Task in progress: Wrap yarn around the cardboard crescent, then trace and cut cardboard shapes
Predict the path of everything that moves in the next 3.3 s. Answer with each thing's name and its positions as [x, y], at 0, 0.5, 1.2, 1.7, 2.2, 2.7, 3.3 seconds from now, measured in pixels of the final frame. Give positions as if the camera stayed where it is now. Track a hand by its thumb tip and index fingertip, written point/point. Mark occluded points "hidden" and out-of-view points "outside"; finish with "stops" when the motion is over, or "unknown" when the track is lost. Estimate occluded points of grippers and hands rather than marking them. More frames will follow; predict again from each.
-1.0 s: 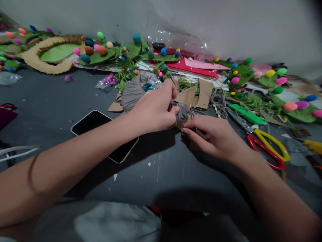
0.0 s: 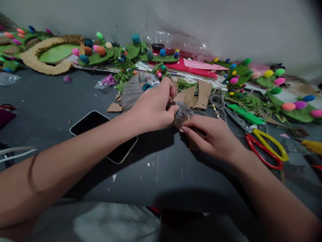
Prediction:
gray yarn-wrapped cardboard crescent: [148, 101] [162, 126] [159, 110] [154, 114] [175, 140] [149, 108] [155, 120]
left hand: [174, 110]/[173, 98] [181, 131]/[183, 119] [177, 105]/[174, 95] [181, 126]/[180, 114] [191, 136]/[188, 119] [175, 112]/[172, 100] [181, 130]/[181, 118]
right hand: [185, 130]/[182, 131] [190, 123]/[191, 126] [188, 125]/[187, 128] [188, 129]/[189, 130] [192, 121]/[196, 127] [187, 129]/[184, 130] [187, 135]/[187, 134]

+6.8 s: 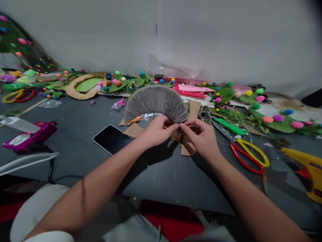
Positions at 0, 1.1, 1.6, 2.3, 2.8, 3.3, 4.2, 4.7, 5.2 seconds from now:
gray yarn-wrapped cardboard crescent: [157, 99] [160, 91] [160, 92] [168, 96] [169, 96] [169, 96] [168, 96] [167, 96] [165, 93]
yellow hot glue gun: [311, 167] [311, 167] outside [243, 164] [240, 163] [237, 162] [281, 158] [302, 157] [284, 154]
left hand: [180, 126]/[175, 129] [186, 124]/[179, 130] [186, 123]/[179, 130] [195, 135]/[188, 143] [195, 136]/[188, 143] [196, 136]/[189, 143] [197, 133]/[189, 139] [194, 132]/[188, 138] [192, 130]/[186, 134]
right hand: [181, 126]/[182, 128] [318, 197]/outside [306, 160]/[317, 168] [215, 161]/[212, 164] [212, 161]/[214, 169] [211, 162]/[218, 174] unknown

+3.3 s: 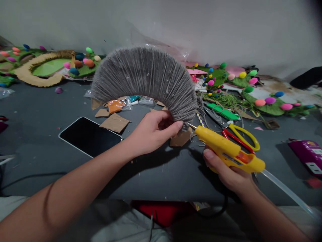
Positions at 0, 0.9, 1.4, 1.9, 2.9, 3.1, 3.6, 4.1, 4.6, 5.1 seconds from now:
gray yarn-wrapped cardboard crescent: [148, 73] [146, 72] [146, 73] [143, 69] [139, 70] [140, 70] [141, 69] [142, 70] [146, 72] [143, 72]
yellow hot glue gun: [229, 149] [274, 141] [290, 138] stops
left hand: [185, 124]/[177, 132] [185, 121]/[177, 128] [182, 119]/[175, 127] [180, 118]/[174, 123] [184, 116]/[172, 124] [183, 117]/[172, 124] [185, 119]/[172, 126] [185, 118]/[172, 127] [186, 118]/[174, 126] [177, 116]/[170, 125]

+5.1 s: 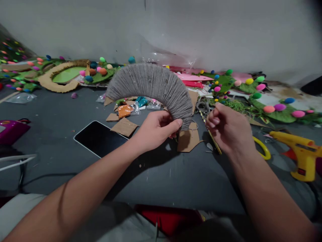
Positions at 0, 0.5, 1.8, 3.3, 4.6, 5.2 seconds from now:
gray yarn-wrapped cardboard crescent: [155, 82] [153, 81] [157, 81] [152, 82] [152, 83] [154, 95]
left hand: [186, 123]/[179, 130] [183, 121]/[177, 129] [192, 128]/[180, 133] [185, 121]/[174, 129] [184, 119]/[170, 129] [180, 134]/[176, 140]
right hand: [212, 103]/[215, 113] [223, 102]/[226, 107] [201, 116]/[184, 125] [195, 112]/[198, 123] [203, 102]/[199, 118] [182, 121]/[180, 122]

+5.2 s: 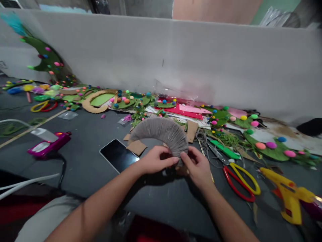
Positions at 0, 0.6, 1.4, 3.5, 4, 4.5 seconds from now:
gray yarn-wrapped cardboard crescent: [164, 129] [215, 130] [237, 127] hidden [189, 111] [189, 111]
left hand: [179, 162]/[177, 165] [139, 142]/[139, 141] [134, 143]/[133, 140] [152, 152]/[153, 142] [145, 148]/[148, 145] [145, 152]/[149, 150]
right hand: [181, 152]/[181, 151] [231, 140]/[228, 139] [255, 142]/[249, 142] unknown

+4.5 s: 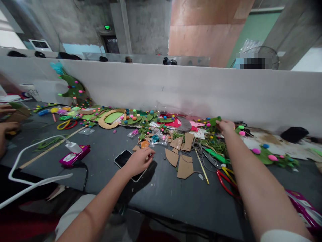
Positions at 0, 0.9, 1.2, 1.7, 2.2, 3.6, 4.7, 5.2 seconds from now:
green crescent with pom-poms: [213, 124] [181, 135] [189, 136] [186, 144] [183, 137] [180, 136] [179, 145] [179, 145]
left hand: [151, 157]/[154, 156] [177, 162]/[176, 142] [190, 181]/[188, 174] [188, 163]/[187, 157] [182, 160]/[181, 155] unknown
right hand: [219, 111]/[219, 112] [195, 155]/[200, 150] [195, 157]/[201, 154] [196, 162]/[193, 161] [178, 176]/[177, 169] [184, 159]/[183, 157] [189, 151]/[191, 151] [188, 173]/[187, 167]

